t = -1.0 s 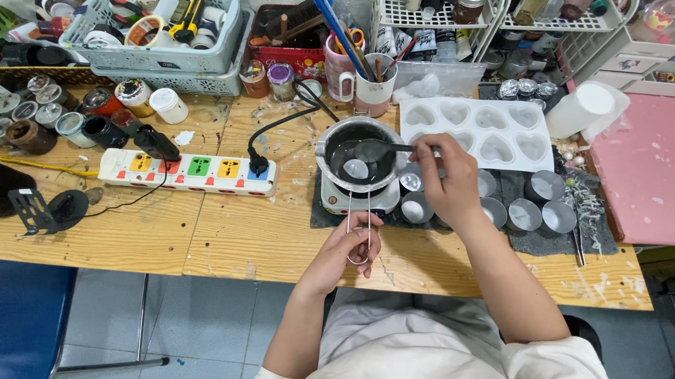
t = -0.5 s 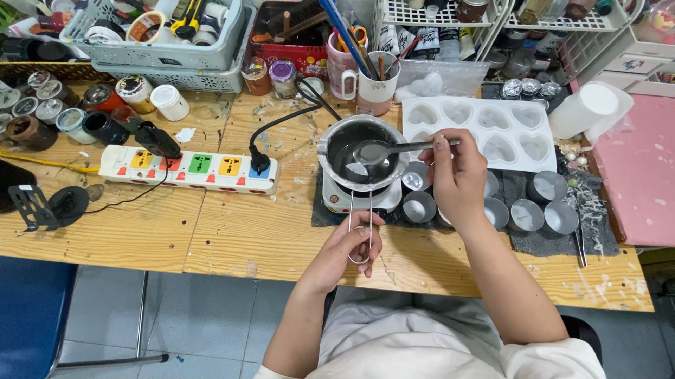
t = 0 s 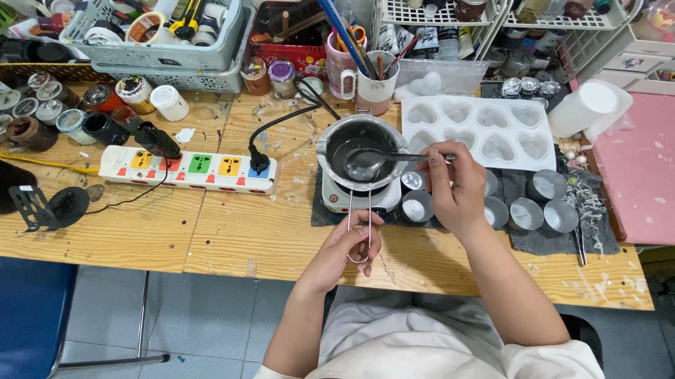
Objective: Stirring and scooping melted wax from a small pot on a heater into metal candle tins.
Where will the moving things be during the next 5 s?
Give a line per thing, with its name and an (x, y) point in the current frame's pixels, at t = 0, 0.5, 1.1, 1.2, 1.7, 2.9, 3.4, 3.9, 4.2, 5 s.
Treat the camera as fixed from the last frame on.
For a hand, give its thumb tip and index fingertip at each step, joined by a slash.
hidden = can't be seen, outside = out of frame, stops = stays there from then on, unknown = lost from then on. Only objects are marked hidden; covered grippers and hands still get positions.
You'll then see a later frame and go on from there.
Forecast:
metal spoon: (399, 158) (395, 156) (408, 146) (398, 152) (399, 152) (401, 140) (413, 147) (483, 149) (550, 166) (539, 199)
right hand: (434, 154)/(429, 153) (410, 160)/(408, 154) (436, 138)/(433, 139) (426, 145)/(424, 143) (421, 146)/(420, 145) (432, 162)/(428, 159) (448, 175)/(443, 171) (530, 181)/(528, 178) (575, 203)/(571, 197) (587, 232)/(600, 233)

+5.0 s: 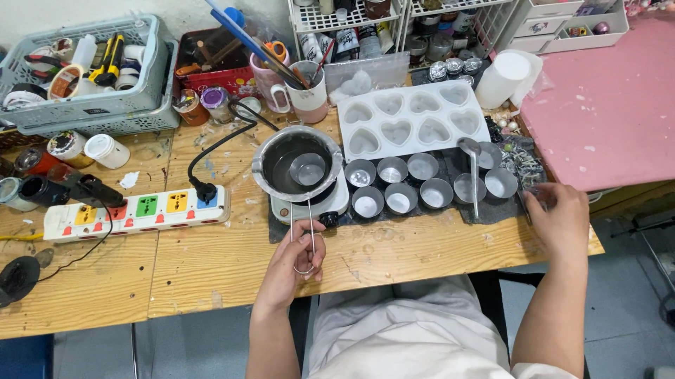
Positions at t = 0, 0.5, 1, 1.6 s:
metal tweezers: (525, 204) (530, 198) (551, 169) (321, 153)
right hand: (526, 192)/(537, 191) (523, 199)/(535, 198) (545, 174)/(548, 172) (321, 159)/(325, 142)

